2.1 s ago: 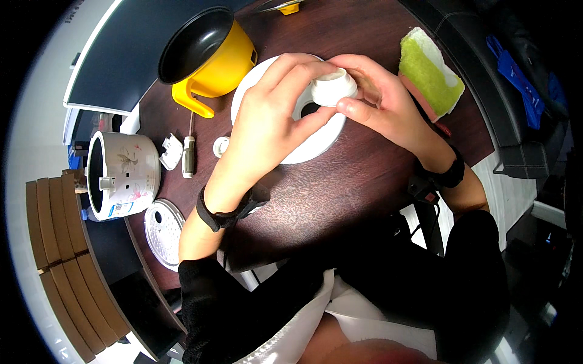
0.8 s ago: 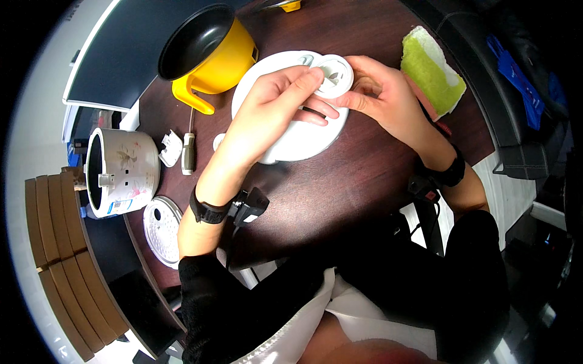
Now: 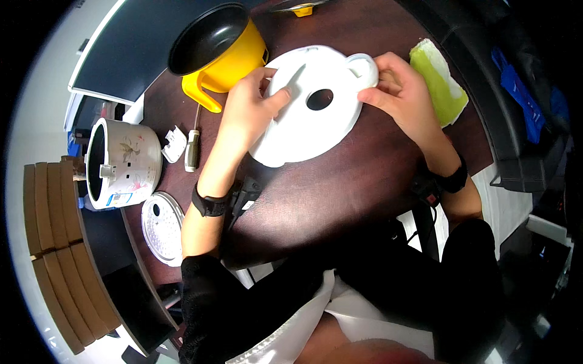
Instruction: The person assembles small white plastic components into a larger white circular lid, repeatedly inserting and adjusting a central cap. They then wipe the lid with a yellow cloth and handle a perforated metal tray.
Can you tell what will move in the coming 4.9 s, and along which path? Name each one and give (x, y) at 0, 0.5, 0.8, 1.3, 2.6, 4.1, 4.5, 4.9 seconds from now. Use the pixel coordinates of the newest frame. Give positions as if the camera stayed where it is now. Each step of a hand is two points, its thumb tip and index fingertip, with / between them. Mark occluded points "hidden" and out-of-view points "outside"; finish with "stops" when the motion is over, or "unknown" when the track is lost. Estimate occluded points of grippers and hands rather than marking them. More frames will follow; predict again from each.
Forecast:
large white circular lid: (304, 105) (271, 79) (277, 85) (294, 89) (304, 98) (300, 99) (312, 90) (252, 105)
white plastic slotted valve base: (361, 71) (350, 71) (304, 62) hidden (339, 65) (331, 60) (347, 55) (315, 57)
left hand: (289, 93)/(278, 79) (240, 68)/(256, 62) (251, 71)/(271, 68) (278, 66)/(286, 72) (333, 108)/(303, 44) (335, 104)/(304, 42) (336, 101)/(299, 42) (292, 97)/(282, 43)
right hand: (356, 95)/(358, 72) (346, 97)/(358, 70) (301, 89)/(323, 57) (302, 85)/(317, 46) (349, 83)/(347, 50) (348, 80)/(348, 41) (362, 65)/(363, 37) (298, 77)/(288, 40)

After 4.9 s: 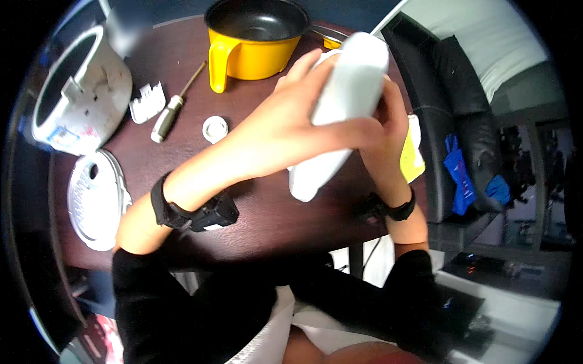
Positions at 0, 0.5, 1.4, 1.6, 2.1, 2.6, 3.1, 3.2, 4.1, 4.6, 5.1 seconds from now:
large white circular lid: (339, 114) (317, 119) (316, 119) (313, 118) (314, 119) (314, 119) (315, 117) (315, 117) (308, 144) (303, 142) (295, 133)
white plastic slotted valve base: (353, 95) (324, 78) (324, 81) (321, 78) (323, 81) (322, 81) (321, 80) (320, 81) (332, 136) (322, 141) (324, 139)
left hand: (366, 127)/(349, 72) (288, 50)/(321, 67) (300, 59)/(325, 74) (293, 53)/(325, 70) (298, 56)/(324, 69) (299, 52)/(326, 70) (305, 58)/(328, 75) (306, 60)/(329, 77) (330, 184)/(340, 119) (317, 170)/(326, 104) (210, 141)/(215, 115)
right hand: (341, 106)/(356, 75) (312, 99)/(330, 61) (307, 105)/(329, 72) (313, 101)/(328, 68) (314, 102)/(331, 70) (314, 105)/(330, 71) (313, 103)/(330, 69) (314, 103)/(330, 67) (365, 124)/(333, 114) (352, 131)/(323, 123) (352, 128)/(326, 121)

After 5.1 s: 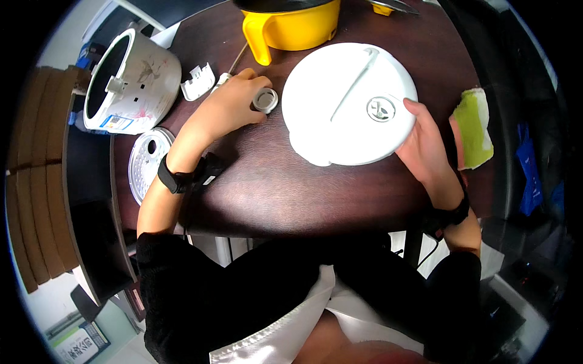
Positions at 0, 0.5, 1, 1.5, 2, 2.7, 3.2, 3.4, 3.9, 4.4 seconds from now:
small white plastic valve cap: (265, 100) (334, 87) (381, 77) (380, 88) (380, 88) (379, 82) (364, 61) (361, 60) (353, 55) (346, 50)
left hand: (262, 113)/(265, 88) (330, 107)/(346, 71) (381, 87)/(384, 69) (378, 82)/(381, 70) (377, 80)/(381, 73) (369, 65)/(380, 63) (345, 41)/(370, 49) (342, 32)/(374, 53) (333, 30)/(376, 53) (326, 29)/(372, 49)

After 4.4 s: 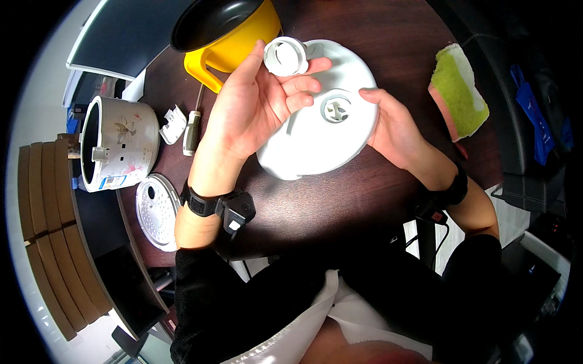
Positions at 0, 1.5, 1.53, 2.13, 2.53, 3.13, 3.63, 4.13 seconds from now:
large white circular lid: (316, 110) (297, 115) stops
white plastic slotted valve base: (336, 110) (384, 110) (386, 107) (356, 93) (339, 72) (276, 32) (281, 38) (282, 41)
small white plastic valve cap: (285, 56) (316, 69) (316, 69) (325, 102) (301, 85) (211, 131) (152, 174) (152, 174)
left hand: (254, 44)/(308, 46) (294, 50)/(324, 56) (295, 51)/(325, 57) (353, 119)/(355, 73) (339, 93)/(332, 64) (265, 41)/(273, 36) (285, 54)/(282, 37) (285, 55)/(284, 41)
right hand: (365, 87)/(335, 88) (383, 114)/(378, 103) (384, 109)/(378, 98) (372, 87)/(350, 80) (365, 68)/(335, 83) (295, 34)/(277, 51) (291, 37)/(279, 41) (301, 30)/(280, 38)

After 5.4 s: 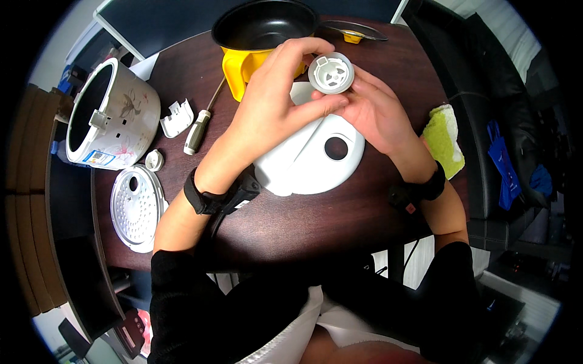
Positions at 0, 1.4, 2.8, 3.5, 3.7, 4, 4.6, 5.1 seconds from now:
large white circular lid: (307, 140) (337, 113) (341, 117) (342, 124) (342, 124) (339, 124) (336, 122) (329, 122)
white plastic slotted valve base: (331, 74) hidden (356, 124) (349, 128) (349, 125) (350, 125) (367, 119) (354, 120)
left hand: (339, 103)/(336, 48) (321, 93)/(311, 66) (339, 84)/(325, 65) (337, 90)/(325, 71) (335, 91)/(320, 74) (335, 93)/(317, 76) (292, 100)/(277, 82) (160, 156)/(153, 143)
right hand: (355, 75)/(324, 64) (396, 136)/(379, 123) (382, 125)/(359, 108) (374, 141)/(363, 113) (373, 139)/(360, 115) (372, 136)/(356, 116) (391, 136)/(368, 117) (380, 128)/(355, 116)

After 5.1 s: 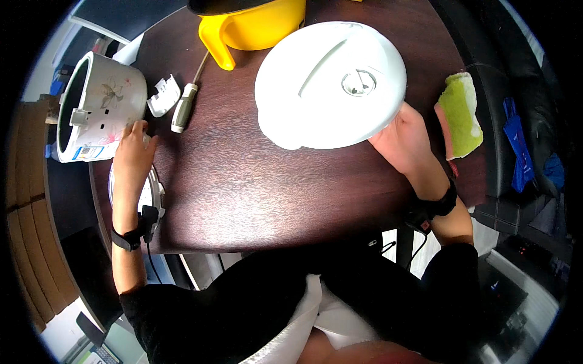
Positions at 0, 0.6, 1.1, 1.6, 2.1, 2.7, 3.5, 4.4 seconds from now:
large white circular lid: (330, 86) (337, 83) (333, 82) (335, 82) (336, 84) (339, 86) (344, 87) (340, 84)
white plastic slotted valve base: (358, 83) (370, 79) (370, 78) (370, 80) (367, 82) (368, 88) (372, 91) (371, 95)
small white plastic valve cap: (146, 140) (144, 144) (142, 142) (201, 109) (328, 68) (341, 37) (343, 40) (372, 56)
left hand: (151, 138)/(143, 126) (143, 148)/(145, 130) (139, 147)/(144, 130) (188, 118)/(195, 94) (314, 72)/(328, 52) (332, 39)/(342, 28) (333, 44)/(342, 34) (359, 65)/(365, 49)
right hand: (389, 93)/(360, 78) (402, 80)/(372, 66) (411, 73)/(372, 65) (391, 82)/(367, 73) (388, 82)/(363, 76) (387, 89)/(368, 82) (391, 92)/(374, 83) (390, 87)/(368, 77)

